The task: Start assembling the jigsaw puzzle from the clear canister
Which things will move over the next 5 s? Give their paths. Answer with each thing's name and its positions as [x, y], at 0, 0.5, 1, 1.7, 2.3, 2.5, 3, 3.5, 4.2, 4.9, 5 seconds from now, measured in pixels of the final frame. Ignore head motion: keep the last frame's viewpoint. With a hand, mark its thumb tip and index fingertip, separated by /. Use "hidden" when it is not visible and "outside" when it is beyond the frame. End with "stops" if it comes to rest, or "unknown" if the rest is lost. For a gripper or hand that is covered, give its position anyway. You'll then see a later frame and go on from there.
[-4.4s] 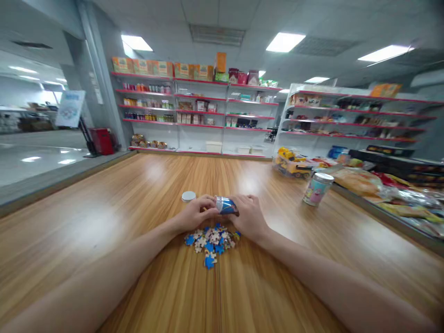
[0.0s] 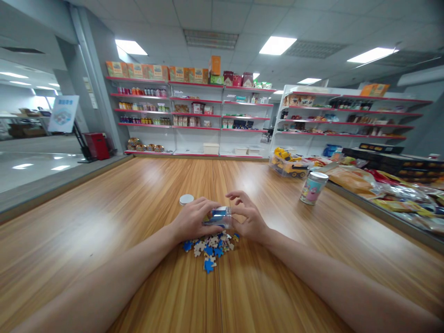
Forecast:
clear plastic canister: [217, 216] [217, 216] [214, 214] [209, 202] [210, 193] [210, 189] [210, 189] [252, 189] [294, 188] stops
blue cartoon puzzle reference sheet: [219, 216] [219, 215] [221, 214] [239, 198] [230, 211] [226, 209] [204, 206] [207, 210] [205, 188] [226, 209] [225, 210]
left hand: [223, 230]/[221, 209] [223, 229]/[220, 208] [220, 226]/[218, 207] [214, 211]/[210, 194] [207, 206]/[205, 184] [205, 212]/[211, 193] [202, 195]/[203, 198] [208, 202]/[205, 205] [194, 195]/[197, 189] [218, 208]/[222, 201] [219, 210]/[224, 207]
right hand: [227, 218]/[224, 218] [229, 219]/[229, 221] [229, 214]/[229, 222] [255, 188]/[252, 196] [240, 195]/[240, 205] [237, 197]/[238, 206] [231, 202]/[233, 193] [246, 197]/[254, 189] [264, 189]/[263, 182] [230, 209]/[223, 206] [228, 211]/[222, 210]

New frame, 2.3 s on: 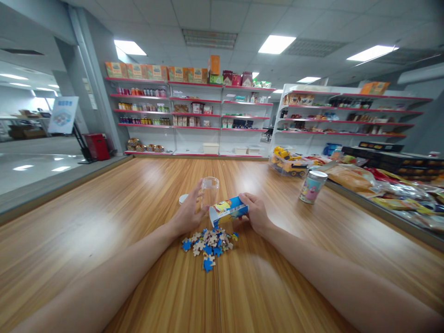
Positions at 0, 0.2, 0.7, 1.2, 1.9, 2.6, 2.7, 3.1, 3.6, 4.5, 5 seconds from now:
clear plastic canister: [210, 192] [209, 188] [209, 188] [251, 188] [293, 187] stops
blue cartoon puzzle reference sheet: [229, 210] [225, 208] [203, 205] [206, 210] [204, 188] [226, 209] [225, 209] [220, 208] [217, 201] [222, 210] [222, 214]
left hand: [207, 205]/[205, 183] [205, 211]/[211, 192] [201, 195]/[202, 197] [207, 202]/[204, 204] [194, 194]/[197, 188] [218, 208]/[222, 200] [218, 209]/[223, 206] [212, 208]/[218, 201] [206, 197]/[203, 194] [213, 209]/[215, 207] [211, 215]/[213, 211]
right hand: [239, 194]/[239, 204] [236, 196]/[237, 206] [230, 202]/[232, 192] [245, 196]/[253, 189] [263, 188]/[262, 182] [229, 208]/[222, 206] [227, 210]/[221, 210] [227, 206]/[224, 207] [232, 201]/[229, 200] [233, 212]/[226, 206] [235, 216]/[229, 210]

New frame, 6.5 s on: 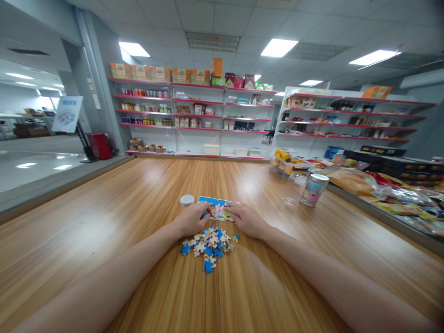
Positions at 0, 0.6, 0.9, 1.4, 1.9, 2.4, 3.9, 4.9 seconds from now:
clear plastic canister: [293, 190] [293, 190] [293, 190] [293, 190] [293, 190] [293, 190] [293, 190] [254, 187]
lidded canister with pink and teal cartoon label: [314, 191] [314, 191] [314, 191] [314, 191] [314, 191] [314, 191] hidden [232, 187]
left hand: [209, 214]/[213, 216] [193, 203]/[196, 195] [190, 205]/[193, 198] [185, 203]/[189, 193] [197, 202]/[208, 203] [200, 206]/[213, 207] [209, 219]/[223, 216] [211, 220]/[225, 216]
right hand: [231, 213]/[220, 210] [228, 217]/[223, 212] [227, 217]/[221, 214] [228, 214]/[220, 211] [236, 203]/[230, 201] [234, 206]/[228, 202] unknown

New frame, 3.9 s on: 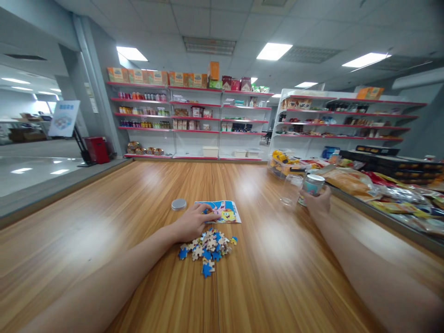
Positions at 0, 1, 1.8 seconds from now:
clear plastic canister: [291, 191] [252, 189] hidden
left hand: [207, 222]/[221, 218] [209, 223]/[223, 219] [201, 212]/[213, 208]

